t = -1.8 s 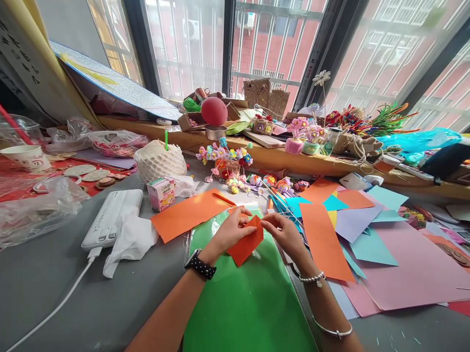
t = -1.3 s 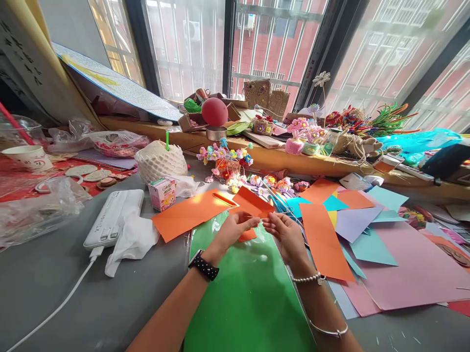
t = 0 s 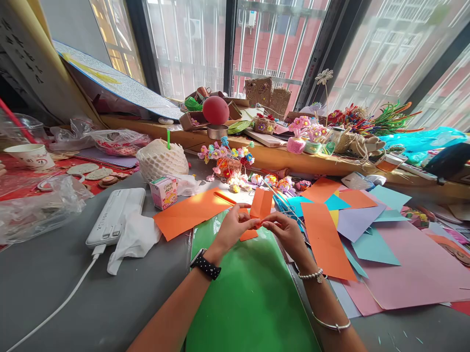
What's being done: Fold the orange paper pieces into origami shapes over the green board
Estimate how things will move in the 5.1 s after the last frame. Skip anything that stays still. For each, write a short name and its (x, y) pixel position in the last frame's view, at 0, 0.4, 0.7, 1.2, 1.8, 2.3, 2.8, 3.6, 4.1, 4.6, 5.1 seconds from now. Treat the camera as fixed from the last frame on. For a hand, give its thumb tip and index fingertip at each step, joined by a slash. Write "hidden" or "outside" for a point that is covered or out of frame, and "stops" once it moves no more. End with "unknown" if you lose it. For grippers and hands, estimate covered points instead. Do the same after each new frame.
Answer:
folded orange paper: (261, 206) (259, 206) (259, 205) (254, 206) (254, 207) (249, 205) (250, 206) (252, 209) (250, 207) (247, 208) (245, 206)
right hand: (263, 223)/(263, 225) (265, 219)/(263, 223) (265, 217)/(264, 220) (264, 218)/(261, 213) (262, 219)/(261, 228) (259, 220)/(259, 230) (258, 223)/(259, 231) (261, 221)/(258, 231) (259, 219)/(259, 231) (260, 217)/(259, 232) (254, 223)/(253, 233)

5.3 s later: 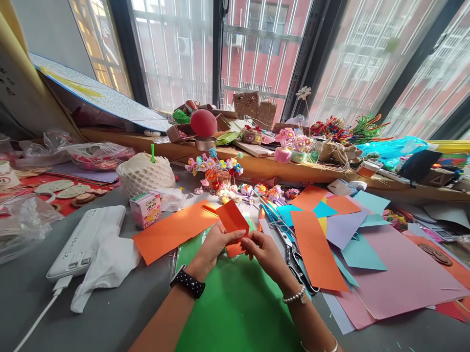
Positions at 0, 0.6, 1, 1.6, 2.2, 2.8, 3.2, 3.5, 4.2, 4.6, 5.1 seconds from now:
folded orange paper: (233, 219) (234, 222) (249, 240) (247, 247) (244, 248) (245, 247) (248, 256) (249, 251) (245, 251) (245, 255) (244, 257)
left hand: (249, 231)/(236, 228) (249, 236)/(245, 235) (257, 253)/(255, 237) (246, 226)/(245, 234) (240, 222)/(243, 234) (249, 232)/(252, 229) (254, 242)/(253, 246) (256, 243)/(255, 245) (255, 239)/(255, 241) (257, 243)/(256, 244) (256, 242)/(256, 242)
right hand: (242, 238)/(244, 248) (249, 232)/(251, 248) (257, 227)/(256, 228) (255, 233)/(247, 223) (256, 236)/(244, 226) (257, 229)/(251, 221) (255, 230)/(252, 236) (258, 227)/(258, 238) (259, 227)/(257, 237) (256, 230)/(259, 242) (253, 230)/(260, 245)

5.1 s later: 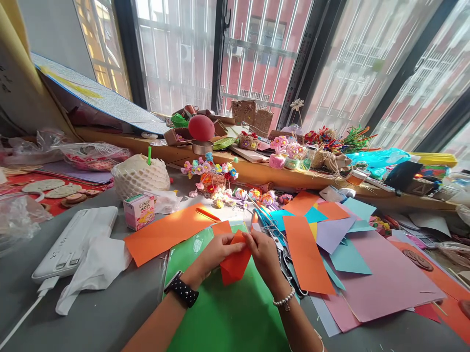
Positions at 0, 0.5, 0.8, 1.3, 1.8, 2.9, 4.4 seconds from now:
folded orange paper: (236, 259) (234, 251) (234, 252) (234, 254) (234, 223) (245, 226) (238, 223)
left hand: (248, 245)/(249, 245) (245, 239)/(243, 240) (246, 242)/(244, 243) (247, 245)/(245, 246) (241, 231)/(241, 233) (241, 233)/(236, 227) (242, 235)/(236, 224)
right hand: (245, 232)/(252, 248) (246, 232)/(252, 247) (244, 235)/(248, 242) (247, 235)/(250, 243) (246, 231)/(246, 239) stops

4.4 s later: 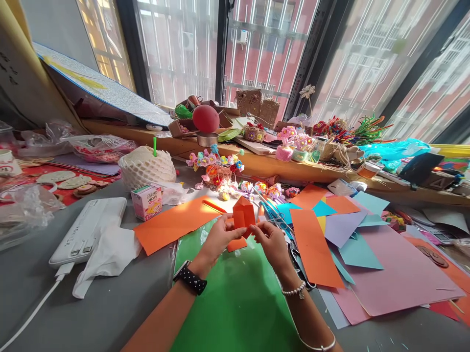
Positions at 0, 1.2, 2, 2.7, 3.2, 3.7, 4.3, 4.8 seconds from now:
folded orange paper: (244, 216) (240, 218) (236, 219) (239, 221) (239, 222) (240, 224) (237, 222) (242, 228)
left hand: (249, 228)/(242, 217) (247, 228)/(241, 219) (247, 229)/(238, 220) (250, 231)/(239, 220) (249, 231)/(238, 220) (249, 232)/(236, 221) (243, 223)/(239, 217) (239, 224)/(237, 221)
right hand: (251, 226)/(252, 235) (245, 232)/(249, 243) (243, 234)/(246, 243) (245, 235)/(250, 244) (250, 229)/(247, 242) (250, 229)/(250, 238) (248, 229)/(248, 235) (258, 230)/(258, 233)

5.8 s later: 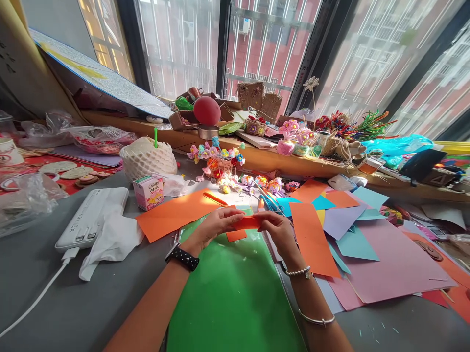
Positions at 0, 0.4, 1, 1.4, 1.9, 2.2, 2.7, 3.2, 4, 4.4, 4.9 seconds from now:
folded orange paper: (247, 222) (245, 223) (245, 224) (243, 226) (243, 227) (243, 231) (244, 230) (245, 226) (243, 232) (243, 218) (241, 215)
left hand: (245, 217)/(246, 216) (244, 221)/(244, 216) (245, 218)/(243, 215) (244, 219)/(241, 215) (242, 218)/(241, 219) (244, 222)/(243, 226) (245, 220)/(241, 226) (241, 214)/(239, 221) (246, 224)/(245, 229) (243, 217)/(242, 221) (242, 215)/(241, 214)
right hand: (260, 221)/(254, 217) (252, 221)/(248, 214) (253, 218)/(251, 222) (251, 218)/(251, 223) (249, 220)/(249, 226) (245, 224)/(244, 228) (246, 223)/(246, 228) (254, 218)/(253, 226) (252, 219)/(252, 225) (247, 223)/(245, 225) (249, 223)/(250, 228)

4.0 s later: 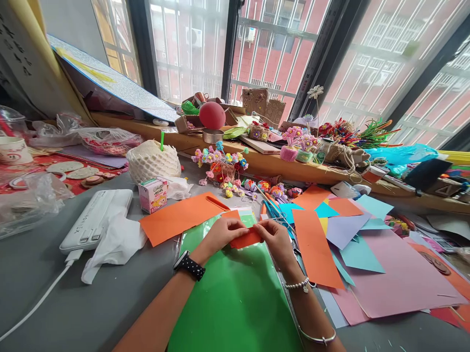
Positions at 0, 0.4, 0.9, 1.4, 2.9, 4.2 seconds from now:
folded orange paper: (246, 238) (247, 223) (245, 220) (248, 225) stops
left hand: (249, 230)/(248, 235) (247, 222)/(245, 227) (246, 220)/(244, 219) (247, 227)/(248, 222) (252, 227)/(250, 226) (248, 222)/(250, 224)

